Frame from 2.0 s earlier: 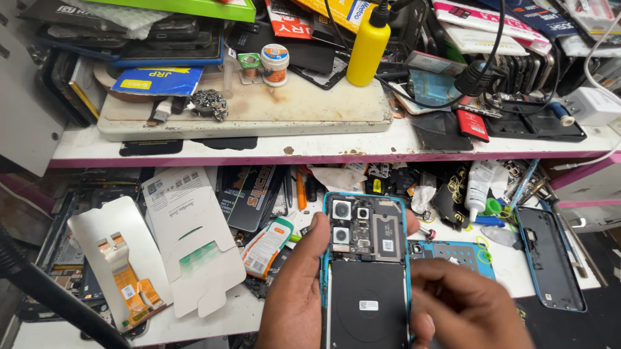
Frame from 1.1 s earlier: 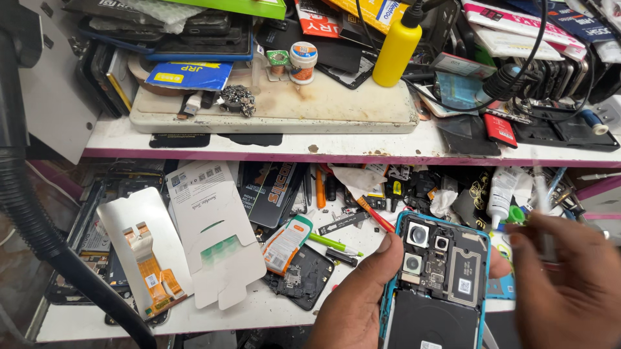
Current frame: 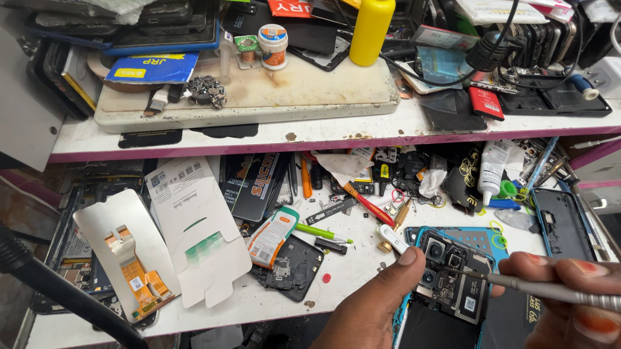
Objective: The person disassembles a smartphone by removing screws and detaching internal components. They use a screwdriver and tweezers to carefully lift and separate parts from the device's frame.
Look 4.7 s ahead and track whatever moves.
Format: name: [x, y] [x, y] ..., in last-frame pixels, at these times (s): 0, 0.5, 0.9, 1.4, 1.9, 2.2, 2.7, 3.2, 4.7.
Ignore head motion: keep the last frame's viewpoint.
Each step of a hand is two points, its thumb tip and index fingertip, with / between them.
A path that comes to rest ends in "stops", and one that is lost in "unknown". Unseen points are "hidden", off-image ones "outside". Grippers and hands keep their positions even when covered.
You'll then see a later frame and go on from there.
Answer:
opened blue smartphone: [444, 302] [444, 307] [444, 312] [444, 311] [446, 308] [448, 307] [441, 300] [453, 300] [473, 287]
silver screwdriver with red cap: [553, 292] [551, 300] [557, 302] [549, 306] [570, 317] [565, 322] [587, 286] [537, 291] [530, 297]
left hand: [406, 250]/[418, 237] [409, 250]/[434, 242] [408, 251]/[426, 233] [413, 257]/[466, 259] [402, 251]/[464, 254] [398, 250]/[457, 245] [387, 254]/[472, 267] [402, 254]/[477, 259] [435, 268]/[508, 255]
right hand: [527, 279]/[511, 267] [531, 280]/[511, 274] [539, 275]/[527, 280] [538, 280]/[528, 274] [563, 292]/[547, 274] [558, 302]/[544, 281] [499, 330]/[511, 306] [456, 319]/[491, 300] [450, 328]/[480, 309]

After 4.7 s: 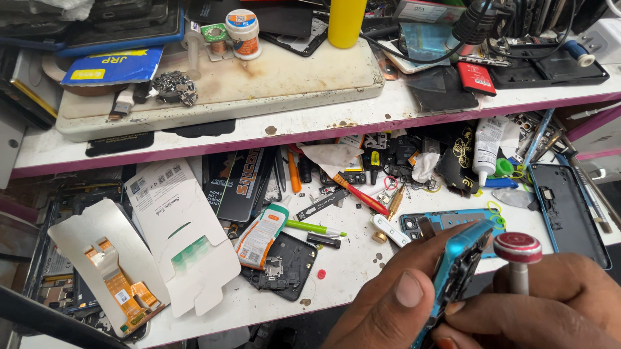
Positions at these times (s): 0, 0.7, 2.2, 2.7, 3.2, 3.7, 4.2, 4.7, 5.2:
opened blue smartphone: [451, 286] [456, 288] [425, 290] [420, 288] [422, 301] [425, 302] [424, 299] [427, 306] [420, 299]
silver screwdriver with red cap: [520, 286] [505, 283] [550, 320] [533, 315] [534, 308] [524, 308] [546, 234] [503, 294] [498, 278]
left hand: [401, 273]/[493, 244] [405, 274]/[477, 234] [390, 293]/[449, 242] [414, 317]/[460, 245] [449, 322]/[475, 249] [459, 324]/[474, 246] [458, 332]/[472, 240] [474, 348]/[466, 251] [447, 328]/[458, 245]
right hand: [439, 323]/[468, 302] [442, 324]/[467, 308] [473, 322]/[486, 283] [475, 311]/[484, 272] [478, 300]/[484, 262] [486, 290]/[487, 254] [503, 289]/[475, 273] [497, 311]/[473, 298] [483, 315]/[467, 273]

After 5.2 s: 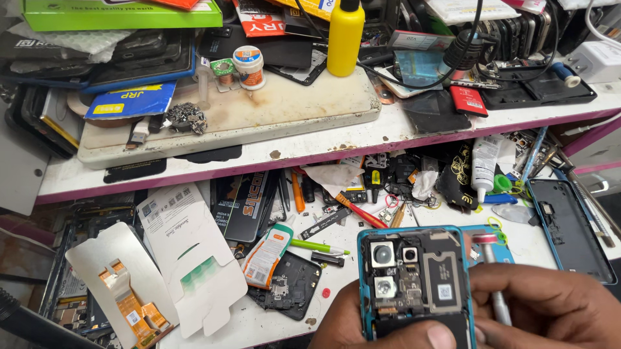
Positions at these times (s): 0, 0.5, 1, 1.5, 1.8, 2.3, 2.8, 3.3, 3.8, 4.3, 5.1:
opened blue smartphone: [415, 305] [429, 309] [431, 313] [425, 311] [426, 311] [426, 309] [424, 308] [426, 305] [428, 305] [415, 299] [416, 300]
silver screwdriver with red cap: [496, 286] [579, 291] [578, 301] [578, 295] [583, 278] [585, 269] [495, 215] [479, 198] [461, 195] [455, 207] [455, 207]
left hand: [439, 331]/[450, 253] [453, 337]/[460, 283] [454, 339]/[457, 290] [445, 336]/[453, 288] [445, 341]/[452, 289] [437, 347]/[461, 282] [431, 348]/[462, 277] [435, 348]/[465, 280] [436, 347]/[462, 275] [424, 340]/[456, 263] [433, 340]/[457, 256]
right hand: [484, 323]/[466, 282] [557, 278]/[558, 225] [547, 294]/[549, 252] [526, 282]/[537, 274] [531, 273]/[557, 256] [538, 273]/[543, 253] [472, 237]/[480, 192] [480, 229]/[477, 212] [453, 229]/[450, 212] [471, 300]/[446, 296] [545, 279]/[538, 254]

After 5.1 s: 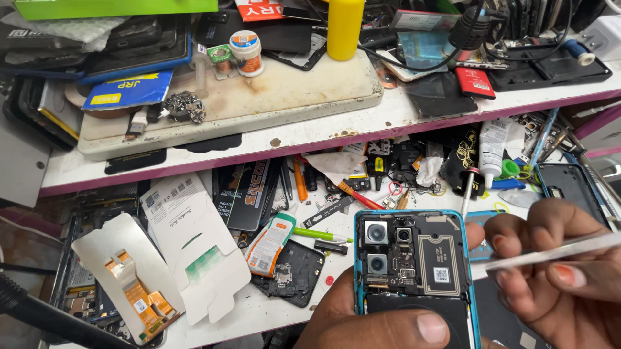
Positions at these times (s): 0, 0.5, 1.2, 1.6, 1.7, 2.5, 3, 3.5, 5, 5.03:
opened blue smartphone: [412, 291] [417, 289] [414, 287] [408, 287] [404, 287] [403, 283] [399, 279] [388, 280] [403, 286] [404, 286]
metal tweezers: [553, 254] [541, 283] [500, 291] [496, 287] [495, 286] [496, 286] [490, 281] [481, 285] [487, 295] [487, 295]
left hand: [427, 332]/[458, 246] [433, 324]/[452, 259] [423, 305]/[447, 257] [416, 310]/[454, 255] [416, 306]/[451, 249] [413, 303]/[447, 245] [402, 308]/[434, 250] [396, 321]/[411, 262] [401, 309]/[380, 209] [401, 309]/[380, 209]
right hand: [551, 271]/[545, 244] [549, 269]/[559, 256] [514, 299]/[530, 285] [508, 300]/[526, 290] [500, 298]/[523, 293] [501, 292]/[524, 290] [483, 293]/[496, 270] [473, 290]/[476, 270] [534, 296]/[529, 259] [534, 297]/[529, 259]

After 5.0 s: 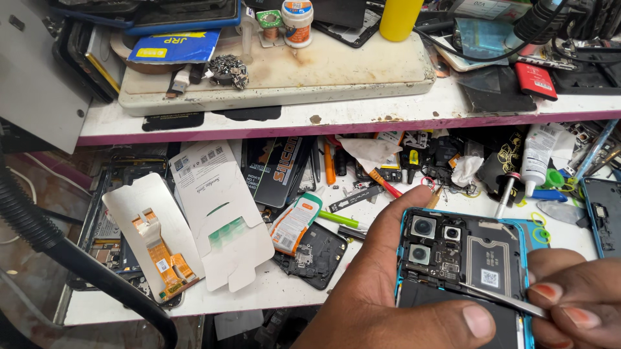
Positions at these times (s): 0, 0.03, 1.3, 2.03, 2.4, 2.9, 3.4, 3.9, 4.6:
opened blue smartphone: [461, 288] [462, 288] [458, 284] [451, 283] [460, 287] [469, 289] [456, 283] [436, 280] [423, 282]
metal tweezers: [529, 308] [529, 308] [569, 308] [561, 322] [554, 321] [549, 313] [556, 308] [519, 306] [485, 285]
left hand: [469, 313]/[432, 202] [469, 314]/[433, 203] [477, 306]/[423, 183] [471, 311]/[422, 189] [471, 319]/[433, 200] [475, 316]/[439, 200] [483, 314]/[421, 181] [435, 313]/[420, 189] [438, 311]/[415, 186]
right hand: [585, 318]/[585, 277] [585, 318]/[585, 277] [607, 319]/[590, 263] [595, 314]/[562, 268] [581, 304]/[545, 272] [562, 296]/[527, 273] [551, 290]/[518, 273] [521, 292]/[513, 277] [487, 294]/[503, 280]

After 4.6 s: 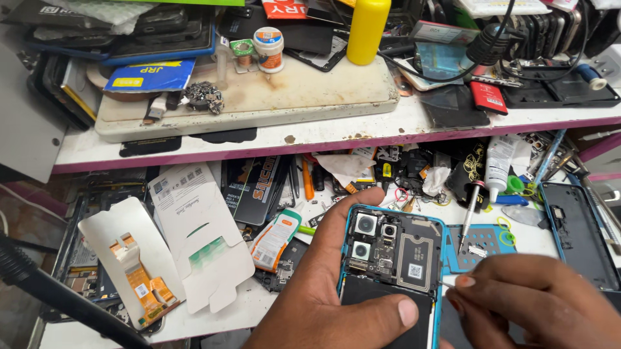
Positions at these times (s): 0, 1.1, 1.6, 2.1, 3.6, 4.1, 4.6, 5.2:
opened blue smartphone: [390, 283] hidden hidden [408, 225] [428, 297] [427, 295] [426, 295] [418, 294]
metal tweezers: [452, 285] [463, 267] hidden hidden [469, 273] hidden hidden [522, 296]
right hand: [455, 294]/[466, 280] [470, 282]/[476, 264] [506, 285]/[495, 269] [485, 290]/[489, 266] [476, 288]/[479, 275] [473, 291]/[483, 280] [475, 283]/[473, 275] [557, 260]/[540, 253]

